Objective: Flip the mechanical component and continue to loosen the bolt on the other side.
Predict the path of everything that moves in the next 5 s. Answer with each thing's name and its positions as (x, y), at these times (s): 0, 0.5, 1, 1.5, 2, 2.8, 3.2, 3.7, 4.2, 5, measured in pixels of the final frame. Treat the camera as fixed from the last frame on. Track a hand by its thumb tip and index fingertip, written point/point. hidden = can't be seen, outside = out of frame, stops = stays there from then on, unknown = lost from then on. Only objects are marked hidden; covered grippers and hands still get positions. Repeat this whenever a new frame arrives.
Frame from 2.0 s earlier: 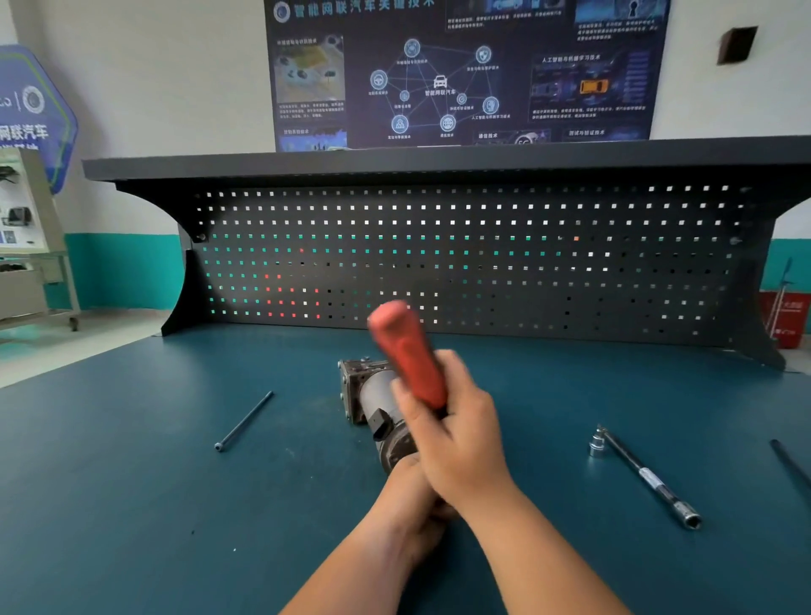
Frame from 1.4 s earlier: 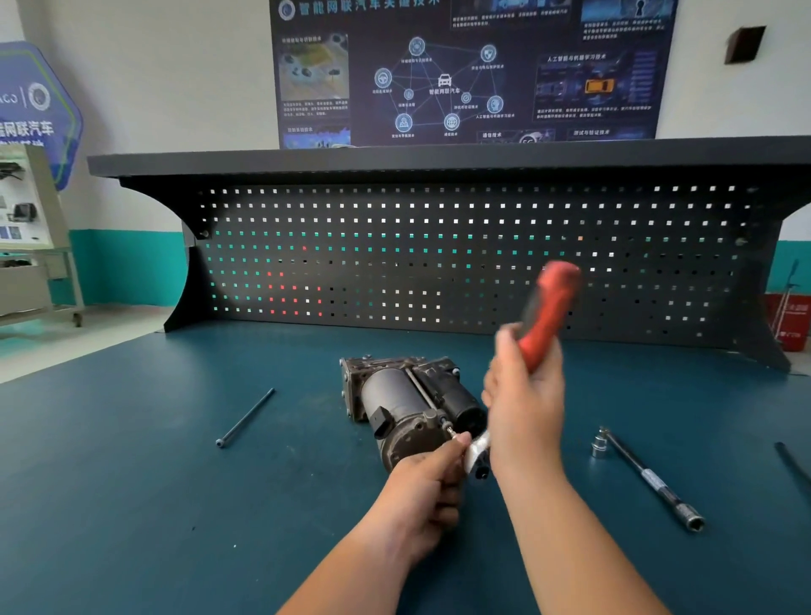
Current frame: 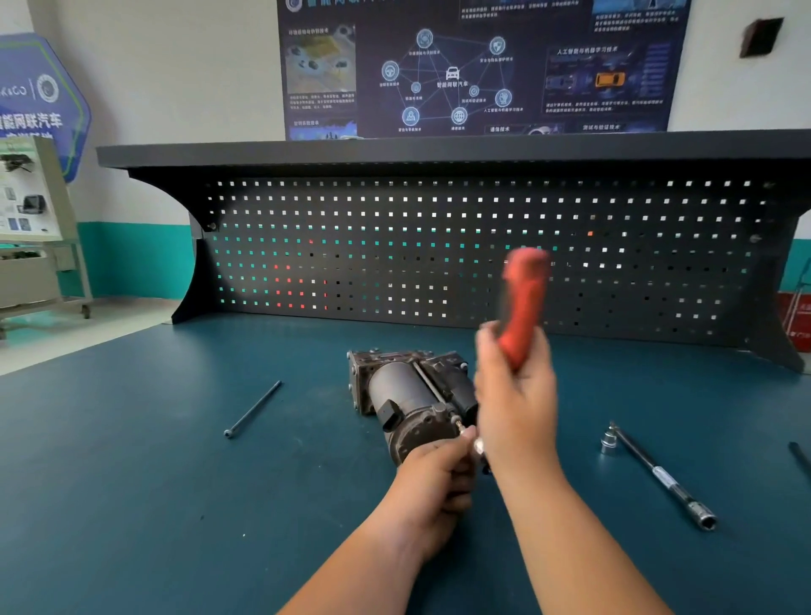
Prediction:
red-handled ratchet wrench: (507, 361) (526, 363) (509, 364) (538, 365) (552, 377) (496, 366) (557, 400) (466, 375) (555, 388) (556, 412)
left hand: (484, 445)/(467, 466) (486, 433)/(457, 462) (474, 450)/(466, 464) (478, 433)/(460, 470) (475, 432)/(466, 470) (476, 449)/(466, 463) (477, 429)/(460, 460) (477, 458)/(467, 461) (477, 429)/(460, 462) (480, 429)/(464, 469)
right hand: (492, 327)/(498, 339) (488, 324)/(500, 325) (488, 327)/(494, 339) (507, 326)/(515, 330) (545, 340)/(549, 352) (478, 333)/(481, 339) (561, 349)/(561, 358) (446, 350)/(453, 354) (549, 335)/(547, 345) (561, 365)/(557, 375)

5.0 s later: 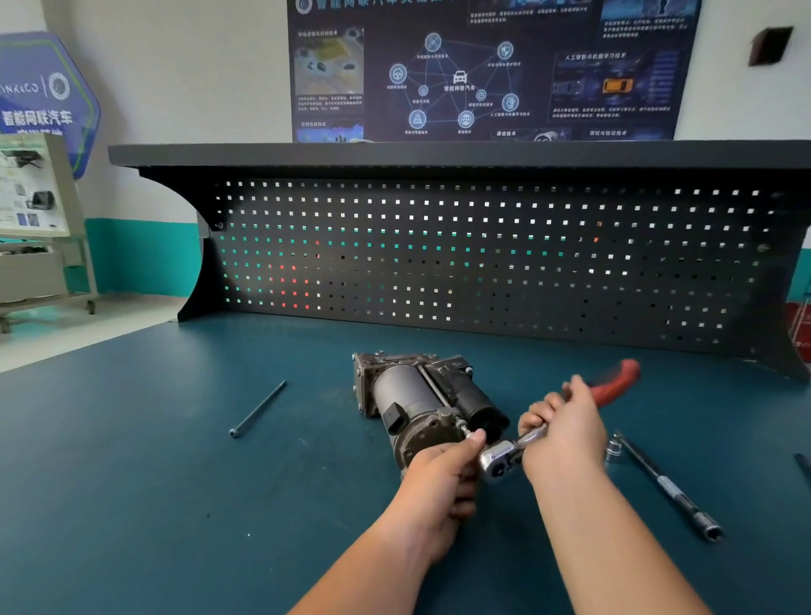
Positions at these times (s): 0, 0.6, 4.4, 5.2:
red-handled ratchet wrench: (561, 418) (503, 372) (462, 388) (442, 393)
left hand: (485, 434)/(469, 474) (487, 455)/(468, 465) (476, 457)/(467, 462) (480, 453)/(484, 455)
right hand: (568, 372)/(564, 382) (481, 339)/(484, 358) (435, 373)/(448, 393) (405, 387)/(416, 394)

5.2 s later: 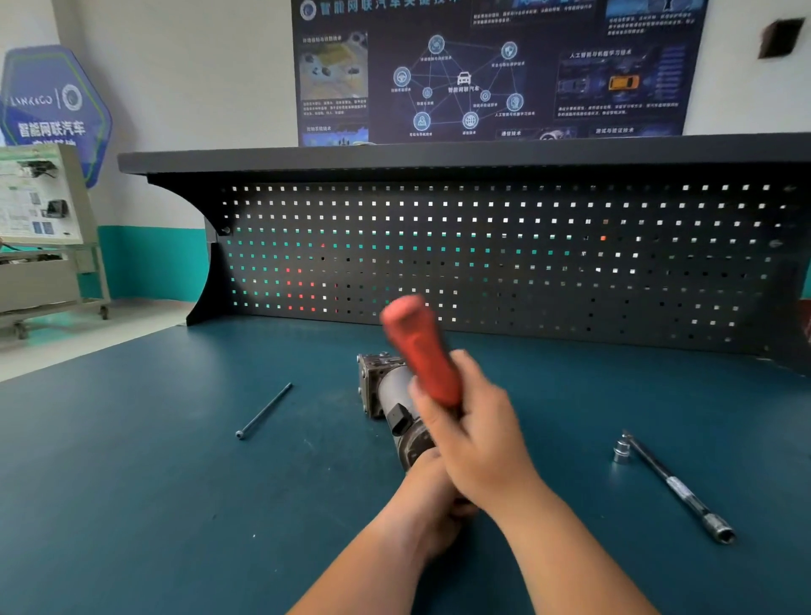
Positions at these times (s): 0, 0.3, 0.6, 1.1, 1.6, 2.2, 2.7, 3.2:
red-handled ratchet wrench: (444, 393) (525, 367) (565, 417) (441, 396) (566, 410) (522, 379) (573, 394) (582, 402)
left hand: (484, 453)/(488, 456) (485, 443)/(469, 464) (489, 432)/(478, 472) (485, 460)/(481, 459) (490, 433)/(481, 475) (481, 441)/(479, 467) (484, 434)/(499, 443) (466, 428)/(482, 443)
right hand: (407, 387)/(418, 394) (503, 341)/(512, 350) (560, 377)/(566, 388) (420, 389)/(424, 391) (555, 371)/(565, 384) (495, 361)/(500, 361) (556, 363)/(567, 377) (550, 354)/(552, 369)

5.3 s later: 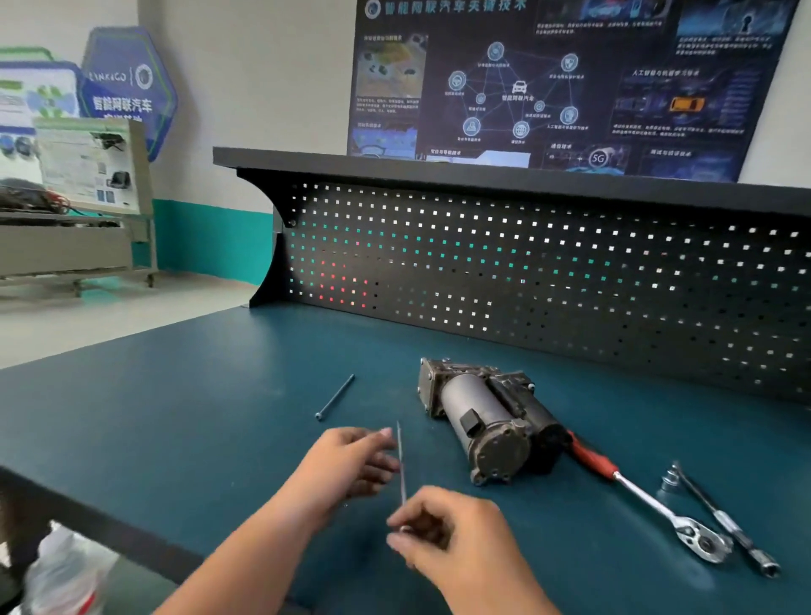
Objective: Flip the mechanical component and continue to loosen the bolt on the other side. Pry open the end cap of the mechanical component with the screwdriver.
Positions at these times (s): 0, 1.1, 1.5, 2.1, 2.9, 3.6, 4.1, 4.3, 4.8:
grey and black compressor assembly: (490, 417) (494, 408) (483, 416) (489, 475) (494, 534) (506, 472) (497, 417) (504, 434) (499, 443)
long steel through bolt: (402, 476) (345, 399) stops
round metal end cap: (502, 451) (506, 452) (507, 453) (522, 549) outside (613, 490) (593, 381) (594, 368) (590, 369)
left hand: (379, 432)/(384, 443) (335, 413)/(342, 400) (506, 427)/(500, 399) (519, 578)/(526, 490) outside/(568, 574) (582, 546)/(581, 443) (568, 439)/(555, 352) (567, 433)/(553, 366) (577, 424)/(540, 365)
right hand: (375, 535)/(370, 533) (460, 398)/(454, 384) (538, 420)/(545, 421) (574, 499)/(582, 487) outside/(594, 584) (547, 547)/(630, 395) (555, 390)/(575, 377) (568, 372)/(566, 388) (631, 343)/(577, 358)

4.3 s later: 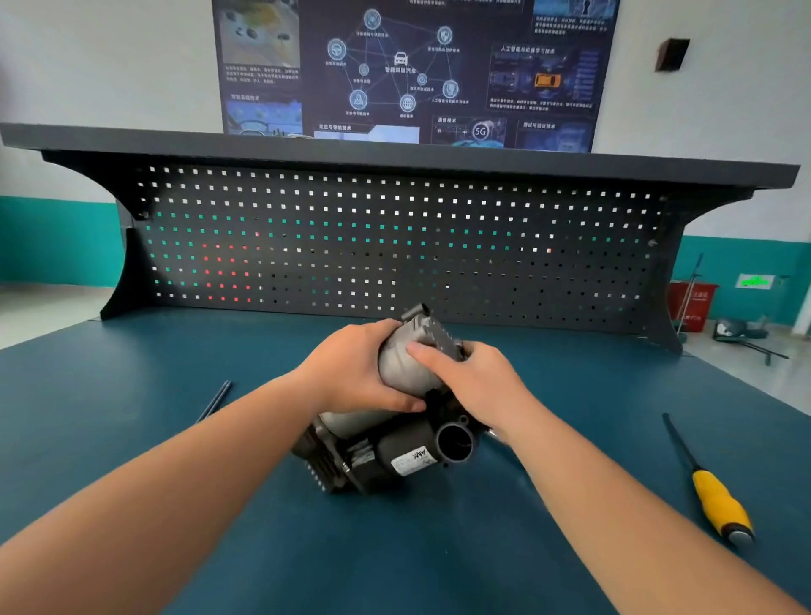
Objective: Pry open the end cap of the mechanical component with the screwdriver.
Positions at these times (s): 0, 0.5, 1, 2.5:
left hand: (421, 404)/(410, 341) (430, 394)/(398, 341) (437, 387)/(398, 344) unknown
right hand: (408, 347)/(420, 360) (467, 310)/(431, 330) (442, 317)/(449, 337) unknown

